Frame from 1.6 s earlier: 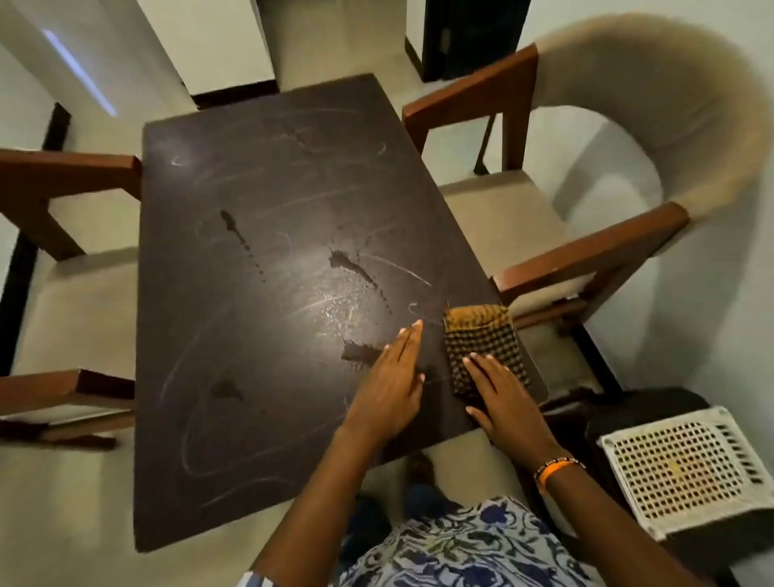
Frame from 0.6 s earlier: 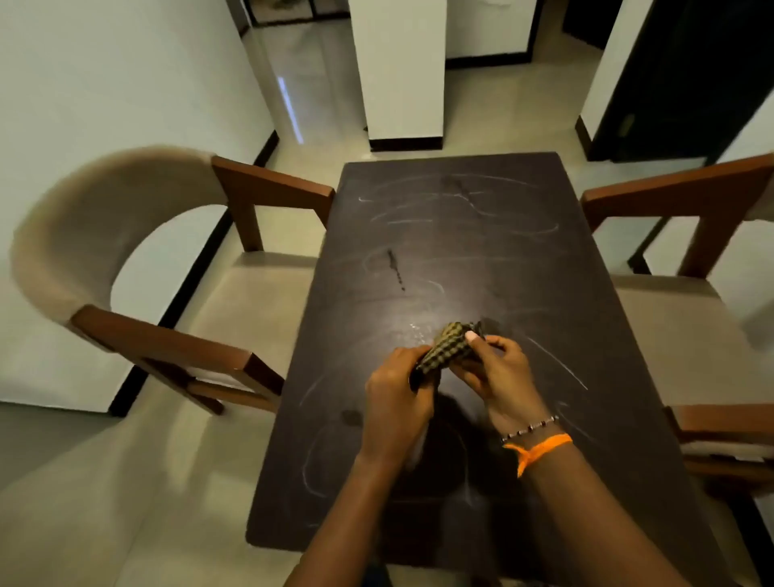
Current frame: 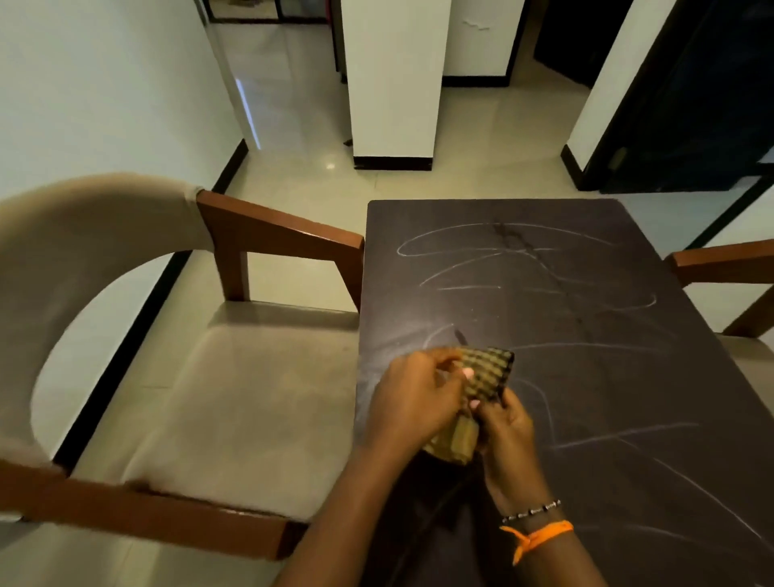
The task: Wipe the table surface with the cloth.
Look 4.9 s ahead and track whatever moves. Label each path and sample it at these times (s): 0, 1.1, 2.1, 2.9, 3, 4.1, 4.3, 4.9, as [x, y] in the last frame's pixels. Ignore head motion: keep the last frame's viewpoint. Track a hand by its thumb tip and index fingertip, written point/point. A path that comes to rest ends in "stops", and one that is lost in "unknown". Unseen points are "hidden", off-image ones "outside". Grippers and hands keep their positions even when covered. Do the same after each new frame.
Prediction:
checkered yellow and black cloth: [472, 399] [393, 256] [427, 218] [411, 224] [453, 222] [470, 249] [397, 255] [499, 259]
left hand: [468, 366]/[466, 352] [399, 322]/[378, 294] [399, 296]/[375, 268] [400, 291]/[372, 253] [400, 292]/[369, 253] [408, 316]/[371, 266] stops
right hand: [468, 403]/[468, 372] [365, 263]/[367, 237] [411, 221]/[411, 201] [399, 234]/[392, 211] [438, 227]/[435, 205] [443, 252]/[450, 229] [375, 266]/[369, 242] [472, 262]/[476, 240]

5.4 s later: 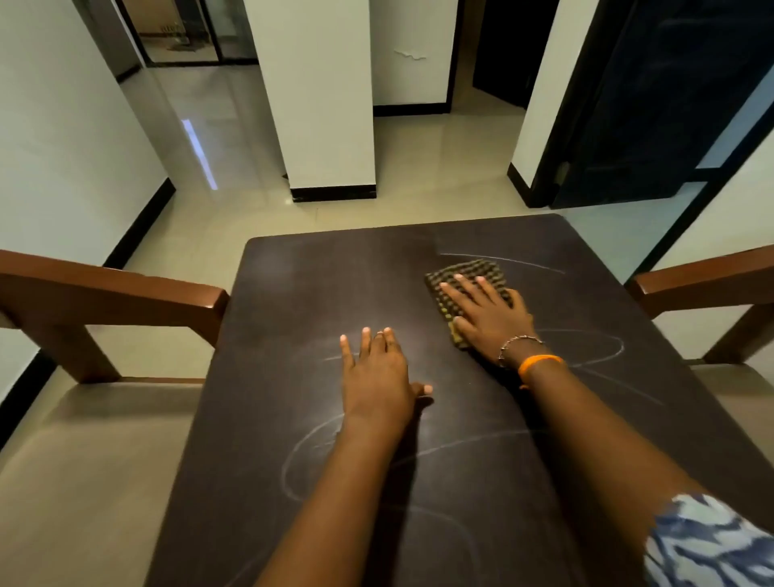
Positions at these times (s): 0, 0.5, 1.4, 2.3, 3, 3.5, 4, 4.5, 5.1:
checkered yellow and black cloth: [469, 299] [483, 278] [463, 245] [434, 263] [577, 263] [560, 237] [590, 298] [459, 323] [540, 317]
left hand: [431, 378]/[386, 317] [462, 380]/[419, 314] [467, 362]/[429, 304] [473, 358]/[428, 296] [513, 370]/[480, 323] [494, 377]/[477, 339] [488, 391]/[443, 318] [460, 433]/[431, 381] [460, 444]/[428, 377]
right hand: [457, 315]/[445, 280] [453, 287]/[449, 257] [433, 251]/[430, 227] [412, 277]/[402, 251] [545, 270]/[552, 242] [536, 240]/[539, 218] [563, 305]/[561, 271] [445, 348]/[430, 310] [515, 337]/[518, 298]

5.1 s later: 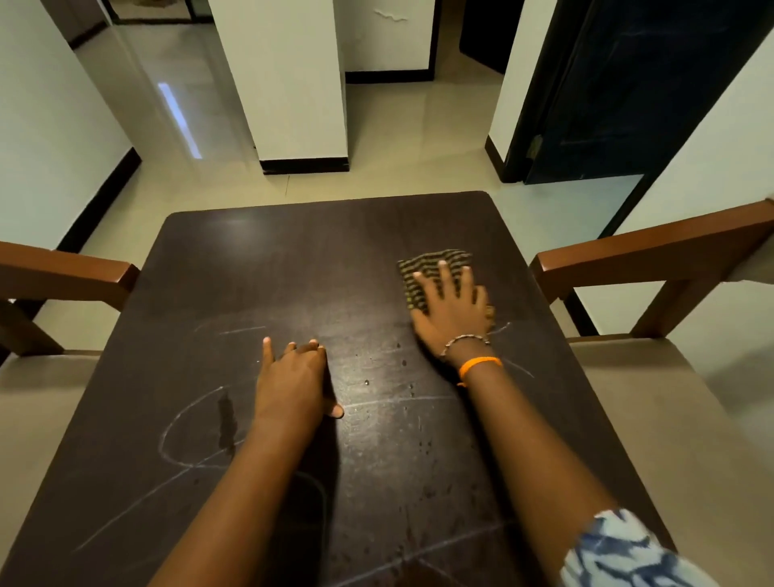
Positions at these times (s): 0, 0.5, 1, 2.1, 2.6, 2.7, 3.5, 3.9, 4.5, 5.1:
checkered yellow and black cloth: [440, 288] [490, 297] [276, 308] [188, 275] [294, 305] [330, 305] [257, 338] [259, 366] [298, 368] [118, 355]
left hand: [342, 405]/[323, 344] [338, 391]/[324, 356] [165, 386]/[145, 334] [118, 390]/[107, 373] [118, 456]/[93, 374] [112, 467]/[89, 378] [82, 545]/[64, 431] [78, 552]/[56, 432] [72, 547]/[53, 507] [69, 543]/[61, 486]
right hand: [415, 307]/[422, 269] [462, 311]/[471, 275] [245, 327]/[256, 287] [156, 293]/[167, 258] [275, 324]/[282, 285] [304, 321]/[320, 285] [240, 365]/[242, 319] [227, 388]/[246, 339] [274, 394]/[286, 345] [113, 389]/[100, 349]

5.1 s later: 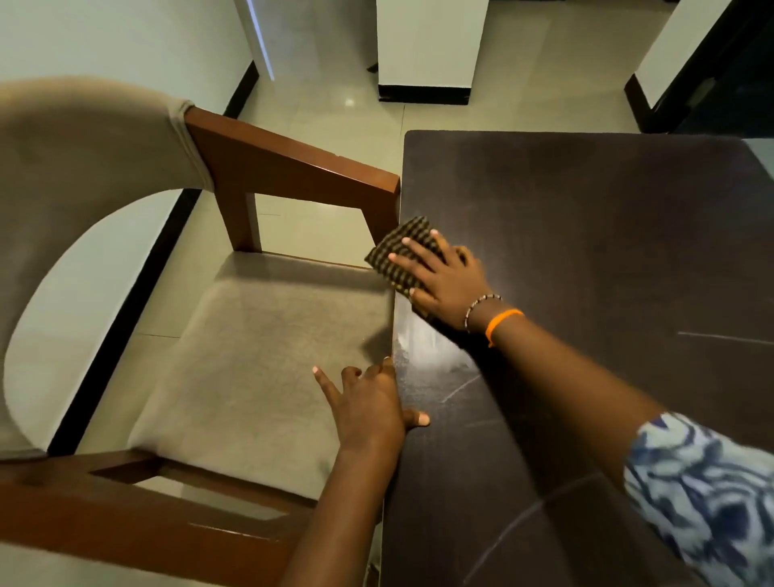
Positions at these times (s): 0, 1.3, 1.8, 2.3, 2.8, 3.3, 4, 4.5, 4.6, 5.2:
checkered yellow and black cloth: [415, 260] [460, 308] [711, 328] [523, 308] outside [661, 268] [648, 241] outside outside [730, 312]
left hand: [430, 402]/[396, 358] [438, 414]/[395, 327] [517, 407]/[493, 317] [523, 401]/[512, 322] [697, 394]/[647, 300] [672, 394]/[642, 302] [682, 394]/[646, 305] [692, 393]/[651, 301] [692, 394]/[650, 303] [702, 400]/[660, 320]
right hand: [411, 289]/[397, 252] [434, 340]/[437, 293] [679, 344]/[696, 306] [498, 342]/[498, 296] outside [651, 295]/[645, 253] [624, 262]/[624, 224] outside outside [696, 334]/[709, 288]

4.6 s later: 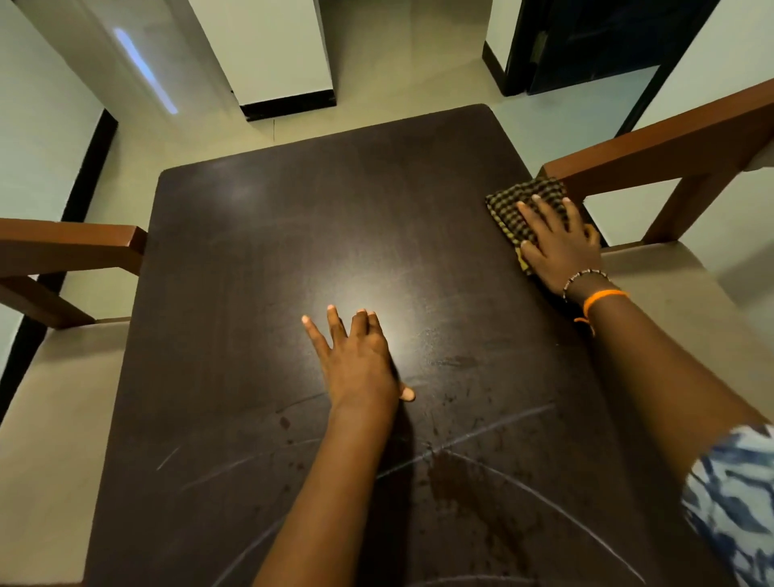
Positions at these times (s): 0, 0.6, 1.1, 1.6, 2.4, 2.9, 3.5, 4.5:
checkered yellow and black cloth: [535, 220] [443, 288] [478, 304] [495, 343] [493, 374] [609, 360] [386, 414] [312, 424]
left hand: [414, 380]/[367, 299] [410, 387]/[365, 316] [410, 470]/[366, 367] [409, 470]/[365, 368] [407, 469]/[365, 369] [408, 470]/[364, 370] [335, 550]/[274, 437] [169, 562]/[85, 517]
right hand: [521, 242]/[522, 203] [420, 317]/[423, 268] [442, 315]/[437, 274] [456, 354]/[456, 307] [453, 389]/[456, 337] [569, 366]/[571, 321] [362, 447]/[339, 398] [293, 456]/[274, 404]

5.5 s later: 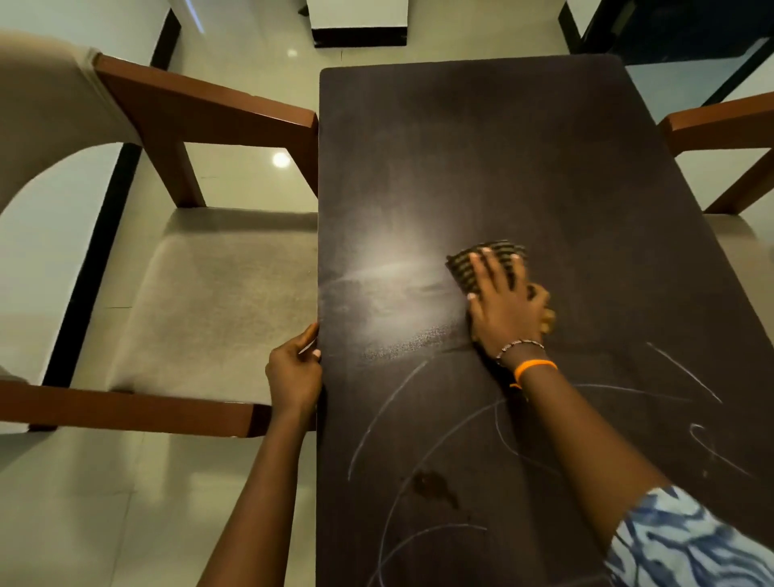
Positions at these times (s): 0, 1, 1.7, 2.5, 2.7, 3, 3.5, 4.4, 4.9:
checkered yellow and black cloth: [497, 283] [350, 236] [352, 295] [340, 387] [469, 363] [541, 378] [493, 378] [711, 358] [563, 356]
left hand: [317, 348]/[314, 321] [319, 349]/[318, 327] [311, 410]/[308, 375] [317, 437]/[320, 409] [318, 442]/[318, 409] [320, 441]/[319, 413] [404, 428]/[378, 377] [570, 419]/[535, 363] [556, 419]/[534, 358]
right hand: [472, 297]/[476, 257] [335, 259]/[323, 223] [338, 318]/[325, 279] [318, 422]/[299, 379] [454, 387]/[446, 342] [501, 380]/[518, 335] [474, 402]/[461, 358] [680, 373]/[681, 328] [542, 389]/[522, 346]

